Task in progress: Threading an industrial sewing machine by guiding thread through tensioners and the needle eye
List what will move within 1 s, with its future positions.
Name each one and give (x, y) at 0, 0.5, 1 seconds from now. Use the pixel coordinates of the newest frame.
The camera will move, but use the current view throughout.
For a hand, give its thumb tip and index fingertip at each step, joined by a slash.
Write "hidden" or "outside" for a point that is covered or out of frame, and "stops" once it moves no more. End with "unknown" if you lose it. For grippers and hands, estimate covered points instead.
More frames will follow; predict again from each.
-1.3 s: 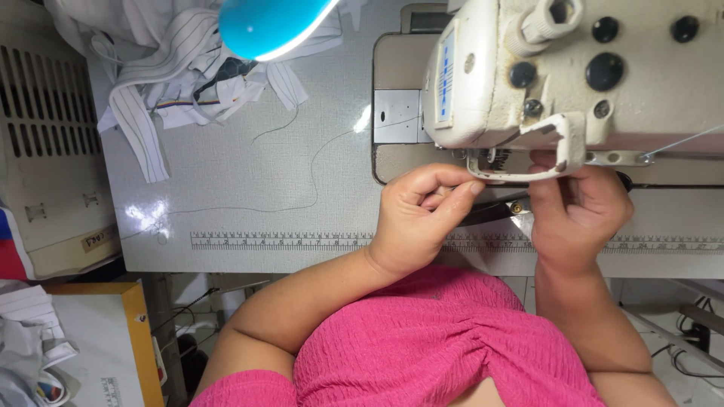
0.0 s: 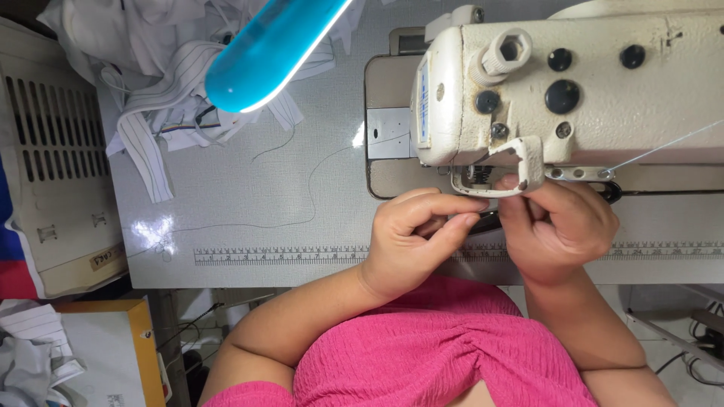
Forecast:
light blue sewing thread: (633, 158) (632, 160) (500, 198)
left hand: (473, 219)/(479, 209) (463, 220)/(477, 192) (472, 214)/(475, 183)
right hand: (512, 176)/(516, 192) (515, 168)/(526, 185) (510, 193)/(528, 184)

